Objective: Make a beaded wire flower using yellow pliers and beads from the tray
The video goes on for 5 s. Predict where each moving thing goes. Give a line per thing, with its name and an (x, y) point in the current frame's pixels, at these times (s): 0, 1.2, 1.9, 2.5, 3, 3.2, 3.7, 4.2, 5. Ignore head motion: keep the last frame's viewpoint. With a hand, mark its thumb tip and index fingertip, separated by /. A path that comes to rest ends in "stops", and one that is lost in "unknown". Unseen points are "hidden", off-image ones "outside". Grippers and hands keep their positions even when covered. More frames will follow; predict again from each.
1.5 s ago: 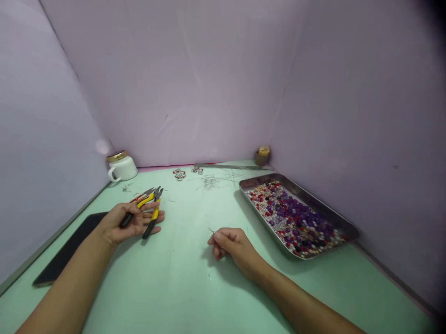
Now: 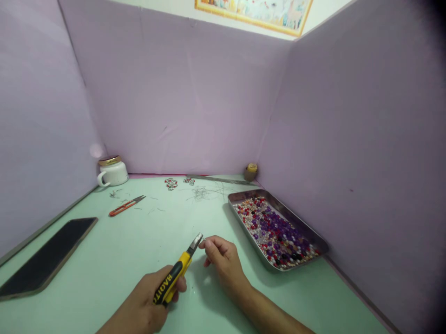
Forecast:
yellow and black pliers: (180, 266) (181, 268) (133, 229) (130, 236) stops
beaded wire piece: (203, 241) (204, 241) (201, 248) (196, 255) (198, 250) (195, 252) stops
left hand: (158, 317)/(180, 293) (161, 313)/(178, 298) (136, 240)/(135, 237) (174, 249)/(174, 252) (197, 252)/(197, 251) (194, 253)/(193, 252) (194, 256)/(194, 256) (194, 253)/(195, 251) (188, 248)/(185, 247)
right hand: (206, 240)/(198, 247) (206, 241)/(198, 248) (205, 246)/(193, 253) (199, 257)/(191, 270) (200, 253)/(194, 267) (199, 253)/(193, 268) (200, 251)/(192, 262) (196, 256)/(189, 261) (204, 242)/(201, 245)

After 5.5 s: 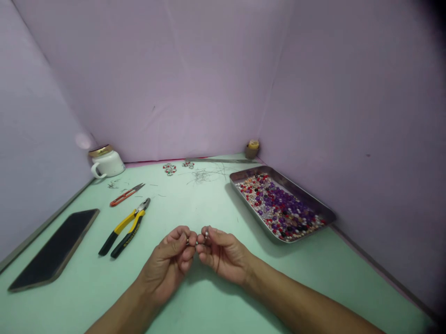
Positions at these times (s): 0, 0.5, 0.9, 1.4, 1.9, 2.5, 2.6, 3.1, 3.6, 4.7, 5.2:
right hand: (208, 232)/(204, 235) (203, 234)/(196, 240) (203, 236)/(199, 247) (203, 236)/(197, 249) (202, 237)/(196, 249) (202, 241)/(196, 250) (202, 243)/(197, 250) (201, 238)/(197, 248) (199, 240)/(199, 247) (200, 235)/(197, 235) (199, 242)/(198, 245)

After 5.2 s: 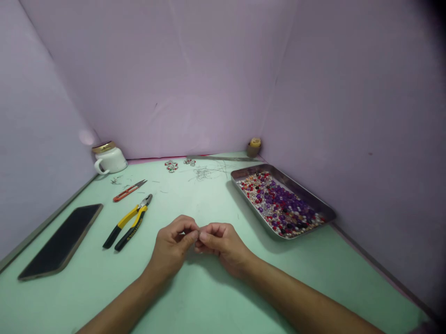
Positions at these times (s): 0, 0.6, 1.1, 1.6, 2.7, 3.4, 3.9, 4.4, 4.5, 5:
yellow and black pliers: (132, 219) (137, 214) (138, 203) (184, 229) (188, 241) (188, 246) (183, 246) (190, 248) (186, 242) (186, 254)
beaded wire piece: (199, 236) (212, 211) (216, 207) (212, 208) (211, 213) (213, 209) (215, 210) (213, 212) (217, 209) (216, 217)
left hand: (199, 232)/(200, 237) (132, 231)/(128, 229) (141, 228)/(150, 210) (164, 251)/(186, 226) (181, 281)/(191, 264) (177, 280)/(193, 258) (161, 287)/(182, 253) (167, 294)/(185, 261) (167, 286)/(181, 259) (154, 301)/(188, 264)
right hand: (201, 235)/(200, 239) (215, 211)/(212, 215) (220, 208)/(217, 210) (218, 209)/(216, 212) (212, 215)/(211, 214) (212, 212)/(212, 212) (218, 206)/(216, 212) (216, 210)/(214, 214) (218, 207)/(216, 214) (219, 209)/(218, 216)

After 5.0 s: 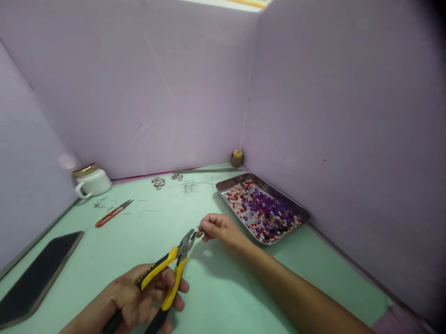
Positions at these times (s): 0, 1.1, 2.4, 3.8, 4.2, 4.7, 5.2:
yellow and black pliers: (168, 274) (175, 263) (171, 268) (129, 258) stops
beaded wire piece: (199, 232) (200, 231) (202, 235) (194, 243) (183, 267) (178, 253) (181, 256)
left hand: (135, 329)/(171, 284) (157, 309)/(172, 291) (151, 315)/(161, 291) (164, 260)/(162, 245) (180, 271)/(188, 266) (175, 253)/(179, 260) (177, 257)/(183, 261)
right hand: (201, 223)/(201, 231) (202, 222)/(198, 232) (198, 224)/(197, 231) (193, 232)/(196, 238) (182, 254)/(185, 254) (193, 246)/(189, 243) (185, 258)/(181, 256)

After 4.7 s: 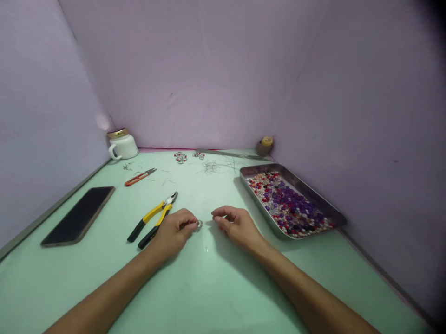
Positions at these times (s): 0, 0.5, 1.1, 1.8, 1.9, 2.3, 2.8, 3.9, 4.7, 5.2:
yellow and black pliers: (155, 216) (155, 216) (155, 216) (155, 216) (155, 216) (155, 216) (155, 216) (155, 216) (161, 213) (191, 243)
beaded wire piece: (199, 224) (201, 227) (201, 229) (207, 219) (206, 223) (203, 223) (205, 228) (202, 230) (209, 219) (218, 206)
left hand: (196, 223)/(199, 230) (197, 226)/(202, 231) (197, 229)/(200, 235) (202, 226)/(204, 223) (206, 229)/(206, 225) (206, 230)/(203, 229) (203, 230)/(203, 230) (200, 227)/(200, 226) (158, 226)/(158, 223) (177, 259)/(188, 250)
right hand: (214, 220)/(210, 218) (205, 229)/(201, 226) (205, 229)/(201, 230) (211, 220)/(210, 224) (209, 223)/(208, 226) (204, 229)/(207, 228) (204, 229)/(206, 224) (204, 233)/(202, 231) (214, 216)/(212, 222) (219, 207)/(220, 211)

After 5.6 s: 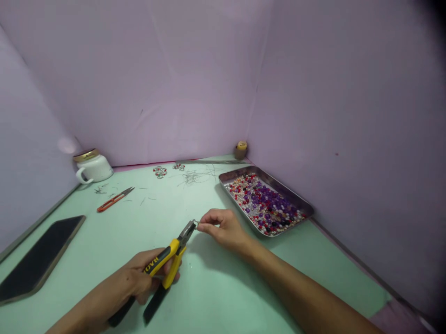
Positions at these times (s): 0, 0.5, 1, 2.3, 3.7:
yellow and black pliers: (166, 261) (168, 257) (171, 257) stops
left hand: (158, 278)/(159, 271) (163, 277)/(162, 269) (160, 297)/(182, 268) (167, 294)/(189, 258) (178, 271)/(184, 257)

